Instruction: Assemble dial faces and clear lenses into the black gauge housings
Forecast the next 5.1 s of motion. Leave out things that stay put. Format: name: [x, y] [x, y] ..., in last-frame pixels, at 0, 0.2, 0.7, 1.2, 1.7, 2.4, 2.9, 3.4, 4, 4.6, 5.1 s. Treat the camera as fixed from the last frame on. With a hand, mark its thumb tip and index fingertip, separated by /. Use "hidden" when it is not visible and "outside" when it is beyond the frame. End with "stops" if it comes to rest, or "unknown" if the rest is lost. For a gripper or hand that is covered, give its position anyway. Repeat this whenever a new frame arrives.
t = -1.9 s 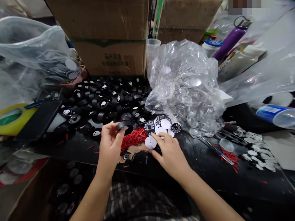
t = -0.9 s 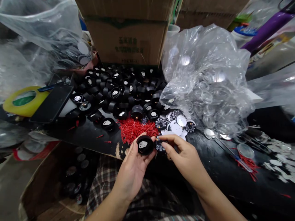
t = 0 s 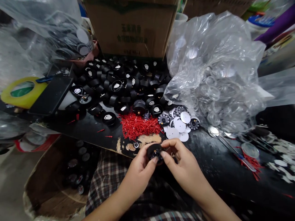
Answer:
black gauge housing: [155, 153] [150, 154] [142, 143] [139, 138] [153, 140] [154, 146] [155, 145] [163, 146] [162, 144] [162, 141] [165, 150]
round printed dial face: [156, 156] [151, 157] [143, 144] [139, 138] [155, 142] [155, 144] [156, 145] [165, 146] [163, 144] [163, 142] [166, 154]
small red gauge needle: hidden hidden hidden [157, 142] [154, 142] hidden hidden [164, 146] [163, 144] [163, 142] [165, 151]
clear round lens: hidden hidden hidden hidden hidden hidden hidden hidden [196, 128] [186, 135] [166, 154]
left hand: [158, 155]/[159, 146] [152, 155]/[153, 145] [144, 142]/[144, 136] [141, 138]/[136, 125] [156, 144]/[156, 136] [154, 150]/[157, 139] [150, 146]/[150, 137] [159, 143]/[159, 135] [158, 141]/[160, 135] [157, 139]/[164, 136] [168, 153]/[167, 137]
right hand: [163, 152]/[161, 148] [161, 150]/[157, 148] [161, 136]/[162, 141] [159, 142]/[162, 147] [160, 144]/[160, 149] [160, 149]/[167, 161] [162, 146]/[160, 148] [219, 121]/[217, 117] [195, 132]/[196, 122] [194, 134]/[187, 126] [173, 134]/[169, 145]

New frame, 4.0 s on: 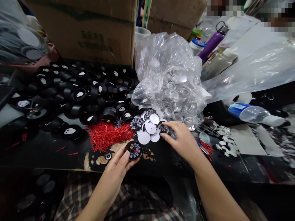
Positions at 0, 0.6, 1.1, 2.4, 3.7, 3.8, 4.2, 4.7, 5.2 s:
black gauge housing: [133, 150] [133, 148] [134, 157] hidden hidden hidden hidden hidden hidden
black gauge housing: [71, 132] [71, 132] [71, 132] [106, 158] [119, 152] [123, 153] [126, 155] [129, 158] [114, 159]
round printed dial face: [134, 150] [134, 149] [134, 161] hidden hidden hidden hidden hidden hidden
round printed dial face: hidden hidden hidden [151, 127] [130, 154] [124, 155] [127, 158] [130, 160] [114, 159]
small red gauge needle: [134, 150] [133, 149] [134, 158] hidden hidden hidden hidden hidden hidden
clear round lens: [164, 129] [154, 137] [134, 161] hidden hidden hidden hidden hidden hidden
left hand: [127, 149]/[131, 142] [127, 147]/[135, 142] [136, 159]/[136, 143] [107, 157]/[108, 147] [112, 153]/[117, 144] [117, 155]/[121, 144] [122, 158]/[126, 146] [126, 160]/[131, 148] [117, 161]/[117, 150]
right hand: [163, 132]/[163, 123] [159, 135]/[154, 128] [138, 140]/[138, 151] [149, 133]/[152, 123] [132, 151]/[127, 144] [130, 151]/[124, 146] [130, 151]/[128, 153] [132, 152]/[134, 153] [134, 149]/[131, 150]

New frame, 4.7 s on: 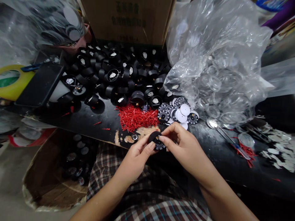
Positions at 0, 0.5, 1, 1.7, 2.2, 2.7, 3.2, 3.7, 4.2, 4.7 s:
black gauge housing: [156, 141] [141, 139] [130, 128] [137, 131] [132, 127] [134, 130] [136, 130] [136, 126] [136, 129] [142, 130]
round printed dial face: [159, 143] [142, 139] [127, 128] [136, 131] [133, 129] [135, 131] [137, 131] [138, 127] [137, 130] [143, 131]
left hand: [155, 142]/[159, 132] [145, 141]/[145, 132] [130, 127]/[128, 121] [138, 130]/[137, 124] [132, 128]/[132, 121] [135, 131]/[135, 123] [136, 130]/[137, 123] [138, 128]/[138, 121] [137, 131]/[137, 123] [142, 130]/[142, 123]
right hand: [161, 136]/[163, 137] [162, 134]/[158, 134] [185, 146]/[184, 148] [163, 128]/[159, 126] [154, 124]/[154, 124] [155, 122]/[155, 125] [154, 121]/[154, 124] [150, 128]/[150, 130] [153, 129]/[153, 133] [155, 131]/[154, 134]

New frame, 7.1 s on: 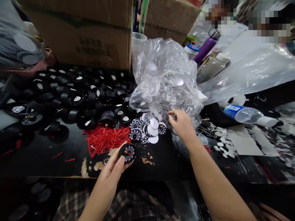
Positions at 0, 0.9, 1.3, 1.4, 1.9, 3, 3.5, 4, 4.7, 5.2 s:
black gauge housing: [128, 153] [128, 163] [81, 198] hidden hidden hidden hidden hidden hidden hidden
black gauge housing: [52, 129] [52, 129] [52, 129] [52, 129] [46, 132] [111, 151] [121, 157] [123, 163] [109, 161] [114, 160]
round printed dial face: [129, 153] [129, 166] hidden hidden hidden hidden hidden hidden hidden hidden
round printed dial face: hidden hidden hidden hidden hidden [131, 151] [122, 160] [123, 165] [108, 161] [113, 161]
clear round lens: [171, 117] [129, 166] hidden hidden hidden hidden hidden hidden hidden hidden
left hand: [122, 155]/[125, 145] [132, 165]/[133, 148] [81, 197]/[86, 177] [48, 207]/[48, 188] [58, 138]/[45, 124] [102, 149]/[113, 142] [118, 159]/[122, 146] [125, 165]/[126, 153] [109, 161]/[111, 154] [110, 162]/[113, 150]
right hand: [169, 116]/[167, 114] [129, 145]/[130, 157] [117, 157]/[115, 164] [115, 158]/[113, 163] [110, 170]/[104, 167] [134, 149]/[127, 141] [127, 153]/[125, 153] [126, 159]/[128, 155] [129, 147]/[131, 152] [128, 156]/[127, 158]

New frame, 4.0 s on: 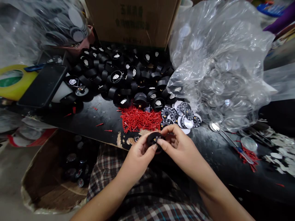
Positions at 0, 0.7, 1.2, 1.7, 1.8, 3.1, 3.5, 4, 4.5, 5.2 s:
black gauge housing: [154, 142] [141, 137] [147, 137] [151, 134] [152, 134] [155, 136] [159, 138] [160, 135] [162, 144] hidden
round printed dial face: [156, 144] [142, 137] [148, 138] [154, 135] [154, 135] hidden [162, 139] [162, 136] [164, 147] hidden
small red gauge needle: hidden hidden [157, 135] [154, 137] [154, 137] hidden [161, 139] [162, 136] [163, 144] hidden
clear round lens: hidden hidden hidden hidden hidden hidden [209, 105] [185, 121] [164, 146] hidden
left hand: [159, 145]/[160, 134] [143, 137]/[144, 131] [146, 138]/[147, 129] [155, 138]/[155, 128] [154, 139]/[155, 128] [155, 142]/[151, 129] [157, 138]/[158, 130] [156, 131]/[163, 129] [166, 148]/[165, 131] [111, 123]/[108, 112]
right hand: [159, 140]/[161, 136] [159, 129]/[161, 135] [161, 137]/[160, 139] [159, 138]/[158, 144] [159, 139]/[159, 145] [168, 137]/[166, 140] [205, 108]/[206, 101] [192, 121]/[184, 116] [167, 125]/[166, 139] [140, 142]/[139, 149]

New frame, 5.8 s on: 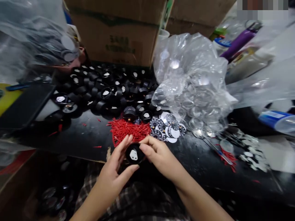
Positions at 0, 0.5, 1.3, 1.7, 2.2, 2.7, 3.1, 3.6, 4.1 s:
black gauge housing: [134, 154] [136, 153] [146, 146] [149, 156] [136, 140] [126, 145] [134, 145] [129, 137] [140, 142]
round printed dial face: hidden [159, 137] [150, 148] [150, 159] [137, 140] [126, 145] [134, 146] [129, 138] [141, 144]
left hand: [137, 162]/[133, 140] [130, 152]/[137, 144] [145, 150]/[146, 140] [150, 158]/[151, 148] [136, 140]/[136, 134] [126, 145]/[128, 138] [131, 146]/[132, 139] [130, 141]/[126, 130] [141, 147]/[140, 137]
right hand: [139, 146]/[139, 150] [162, 135]/[162, 135] [152, 142]/[152, 145] [152, 151]/[154, 150] [148, 134]/[150, 137] [147, 135]/[148, 136] [145, 144]/[144, 145] [147, 145]/[146, 149] [146, 146]/[146, 152]

